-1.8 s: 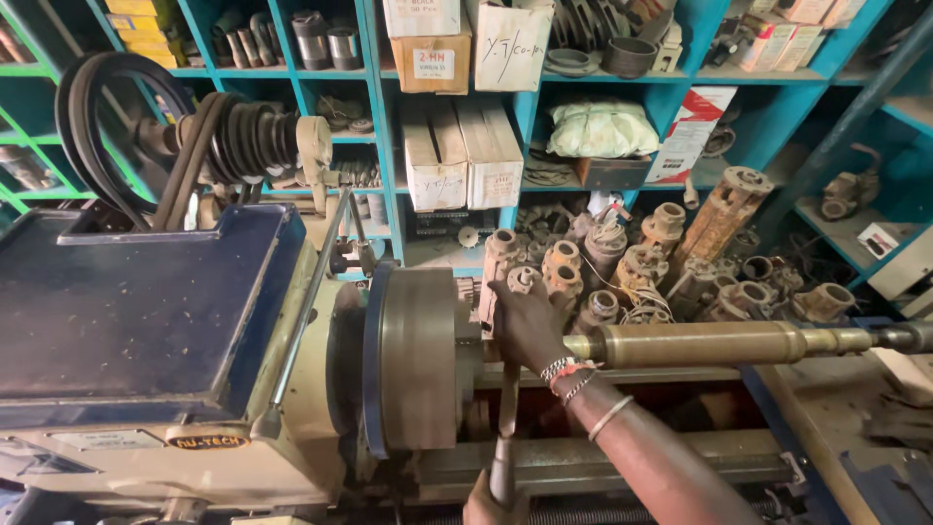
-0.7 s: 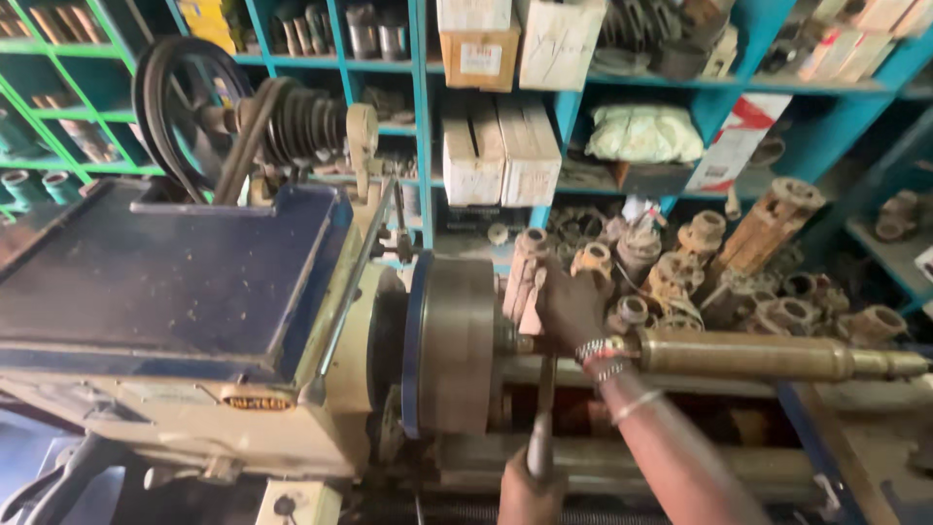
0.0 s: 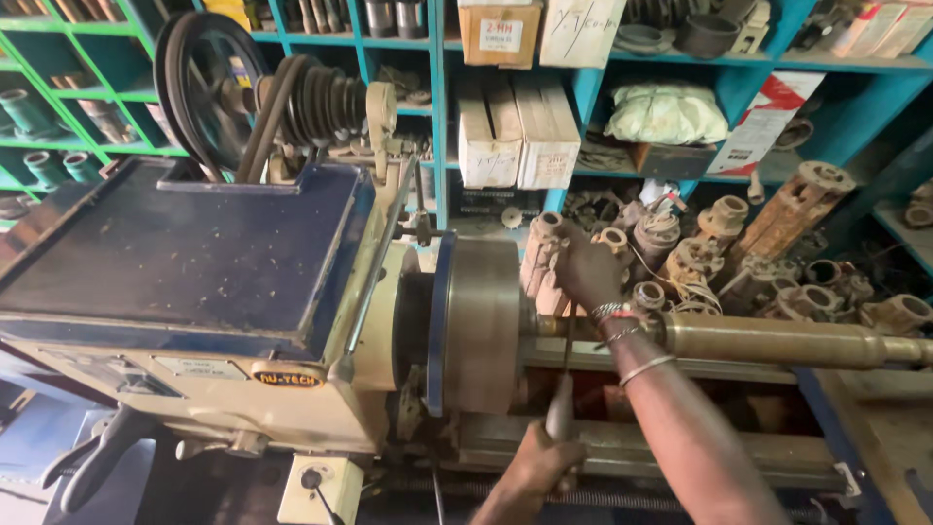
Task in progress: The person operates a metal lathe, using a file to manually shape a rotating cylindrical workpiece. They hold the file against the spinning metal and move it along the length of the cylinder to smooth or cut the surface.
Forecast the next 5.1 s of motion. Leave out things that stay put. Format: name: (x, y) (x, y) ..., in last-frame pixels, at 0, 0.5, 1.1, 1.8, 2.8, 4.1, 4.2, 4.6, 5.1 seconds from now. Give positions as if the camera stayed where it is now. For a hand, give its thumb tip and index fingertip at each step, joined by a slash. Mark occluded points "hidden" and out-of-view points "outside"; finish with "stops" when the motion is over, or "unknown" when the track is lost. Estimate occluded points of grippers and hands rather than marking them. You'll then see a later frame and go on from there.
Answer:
flat metal file with grey handle: (567, 350) (574, 349) (573, 344) (571, 358) (572, 366) (559, 368) (567, 340) (571, 345) (569, 363)
left hand: (586, 452)/(573, 453) (594, 452)/(578, 443) (576, 443)/(561, 420) (559, 444)/(538, 416) (559, 434)/(532, 411) (566, 433)/(537, 407) stops
right hand: (569, 253)/(561, 233) (556, 257)/(558, 236) (576, 253)/(572, 235) (576, 265)/(572, 247) (575, 262)/(566, 251) (563, 265)/(554, 256) (569, 255)/(561, 245) (572, 256)/(564, 245) (567, 262)/(555, 244)

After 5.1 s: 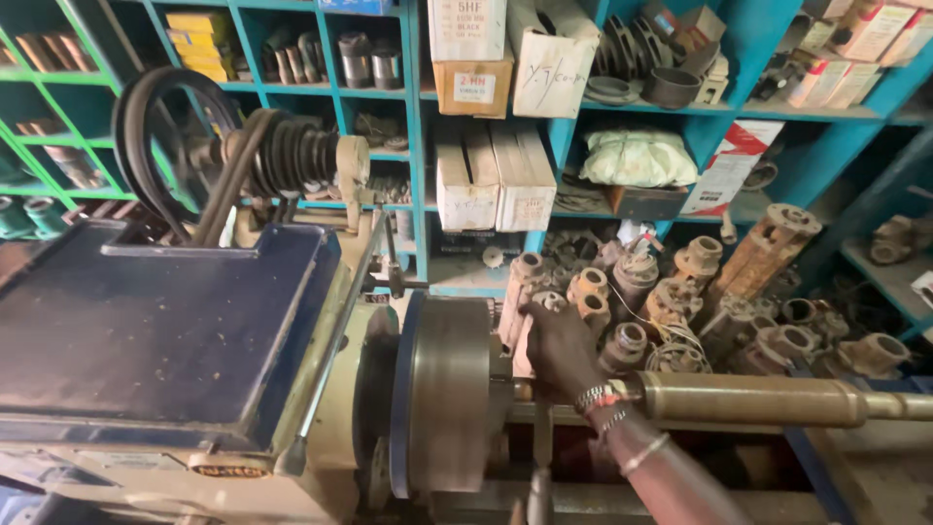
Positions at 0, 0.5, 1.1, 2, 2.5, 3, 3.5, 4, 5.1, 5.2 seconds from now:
flat metal file with grey handle: (544, 420) (542, 401) (544, 390) (543, 424) (548, 386) (551, 401) (546, 398) (544, 386) (542, 410) (537, 390)
left hand: (548, 497)/(519, 465) (547, 500)/(518, 466) (553, 507)/(523, 470) (554, 509)/(525, 468) (560, 505)/(536, 475) (575, 511)/(553, 491) outside/(561, 513) (555, 496)/(535, 473) (547, 502)/(523, 471) (550, 509)/(538, 489)
right hand: (537, 316)/(524, 297) (539, 306)/(526, 294) (538, 302)/(528, 287) (540, 310)/(525, 292) (548, 302)/(537, 282) (534, 300)/(525, 279) (531, 297)/(524, 279) (541, 289)/(536, 268) (539, 295)/(535, 278) (538, 294)/(536, 277)

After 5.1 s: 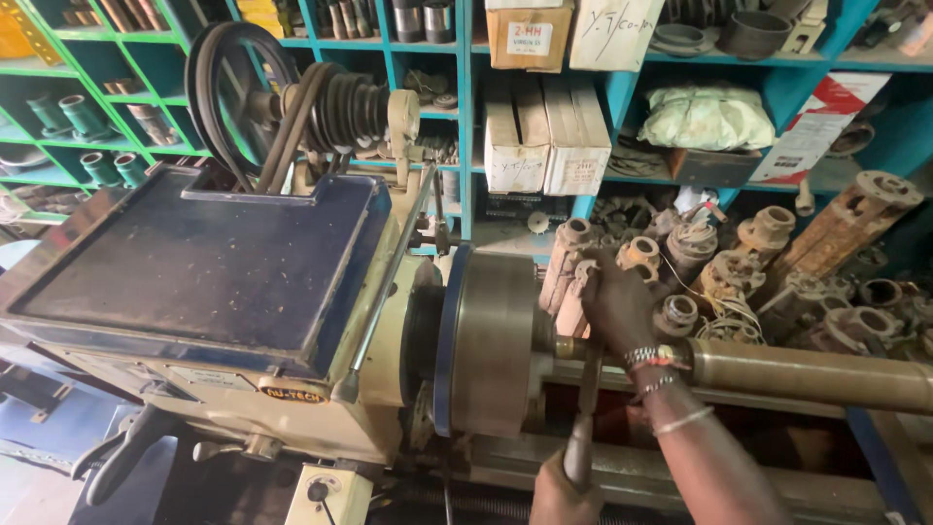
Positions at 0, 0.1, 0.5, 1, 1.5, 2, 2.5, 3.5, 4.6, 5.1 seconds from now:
flat metal file with grey handle: (590, 379) (586, 359) (589, 362) (594, 385) (587, 364) (584, 373) (580, 383) (589, 357) (588, 383) (586, 364)
left hand: (589, 468)/(566, 436) (592, 475)/(580, 455) (596, 482)/(573, 455) (596, 478)/(570, 438) (584, 477)/(570, 449) (591, 489)/(576, 458) (589, 486)/(564, 443) (586, 461)/(569, 432) (573, 465)/(560, 432) (572, 450)/(561, 439)

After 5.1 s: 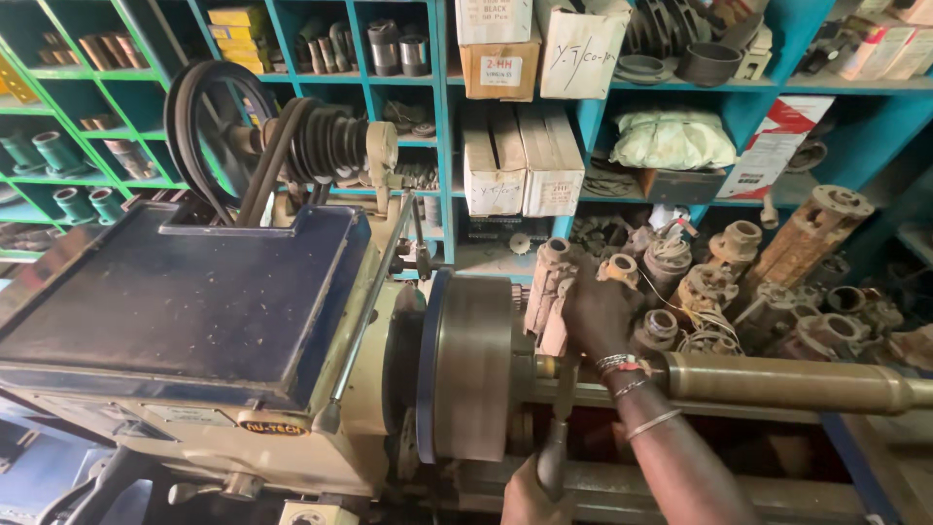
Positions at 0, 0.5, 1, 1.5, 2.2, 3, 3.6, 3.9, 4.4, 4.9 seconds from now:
flat metal file with grey handle: (566, 382) (560, 411) (564, 379) (571, 393) (549, 404) (553, 400) (550, 400) stops
left hand: (556, 470)/(545, 459) (566, 487)/(552, 458) (573, 499)/(556, 473) (583, 511)/(564, 481) (552, 508)/(538, 476) (552, 502)/(521, 467) (550, 503)/(519, 468) (549, 505)/(517, 469) (546, 499)/(517, 460) (540, 502)/(517, 464)
right hand: (572, 293)/(567, 264) (559, 293)/(555, 264) (570, 284)/(566, 260) (575, 290)/(571, 269) (548, 296)/(544, 276) stops

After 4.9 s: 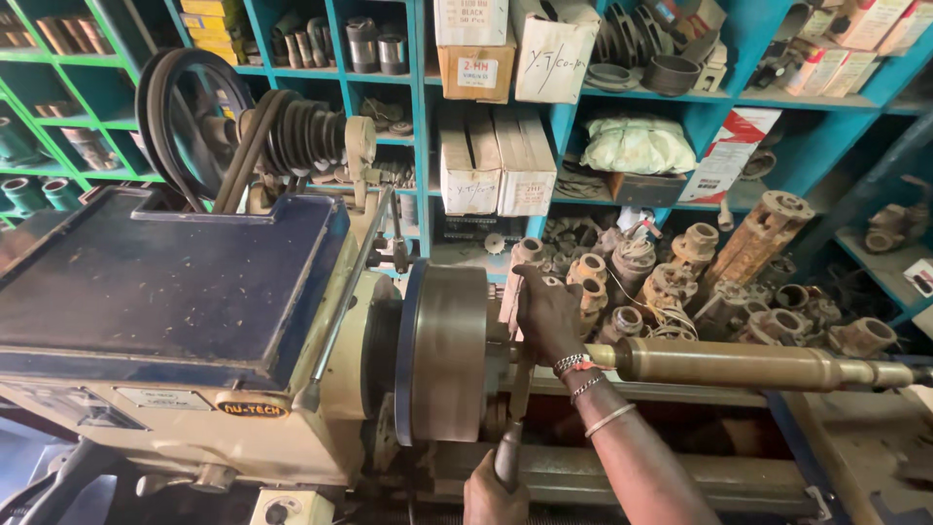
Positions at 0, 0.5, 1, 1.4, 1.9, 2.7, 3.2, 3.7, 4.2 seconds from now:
flat metal file with grey handle: (520, 385) (520, 384) (514, 382) (519, 379) (518, 380) (518, 380) (525, 381) (528, 383) (537, 365)
left hand: (515, 481)/(493, 447) (513, 481)/(493, 448) (513, 481)/(499, 449) (516, 480)/(503, 452) (517, 479)/(504, 448) (520, 481)/(511, 457) (521, 478)/(500, 445) (535, 480)/(525, 446) (552, 475)/(538, 442)
right hand: (522, 284)/(515, 269) (523, 287)/(520, 260) (521, 283)/(525, 251) (530, 283)/(537, 250) (528, 283)/(535, 249) (528, 283)/(533, 252) (536, 285)/(540, 255) (532, 280)/(529, 253) (530, 274)/(529, 249)

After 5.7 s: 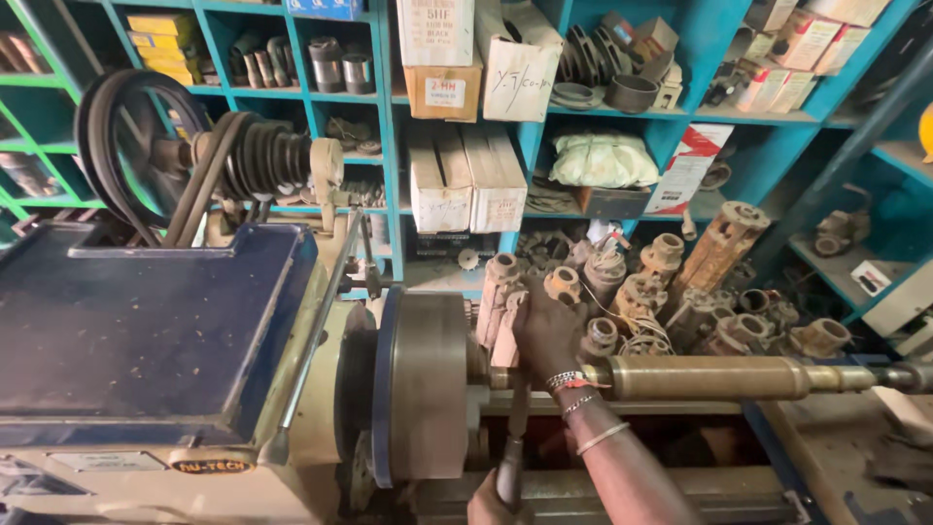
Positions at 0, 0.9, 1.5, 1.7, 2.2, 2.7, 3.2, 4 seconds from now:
flat metal file with grey handle: (520, 400) (516, 399) (522, 406) (534, 377) (578, 399) (557, 387) (558, 382) (627, 374)
left hand: (522, 490)/(512, 466) (530, 485)/(519, 469) (532, 485)/(520, 474) (540, 482)/(521, 468) (588, 506)/(575, 486) (573, 481)/(551, 452) (593, 500)/(579, 488) (618, 484)/(605, 448)
right hand: (524, 304)/(519, 283) (504, 294)/(497, 272) (518, 316)/(508, 291) (537, 284)/(533, 268) (558, 323)/(549, 301) (542, 302)/(529, 287) (539, 302)/(529, 277) (621, 297)/(598, 282)

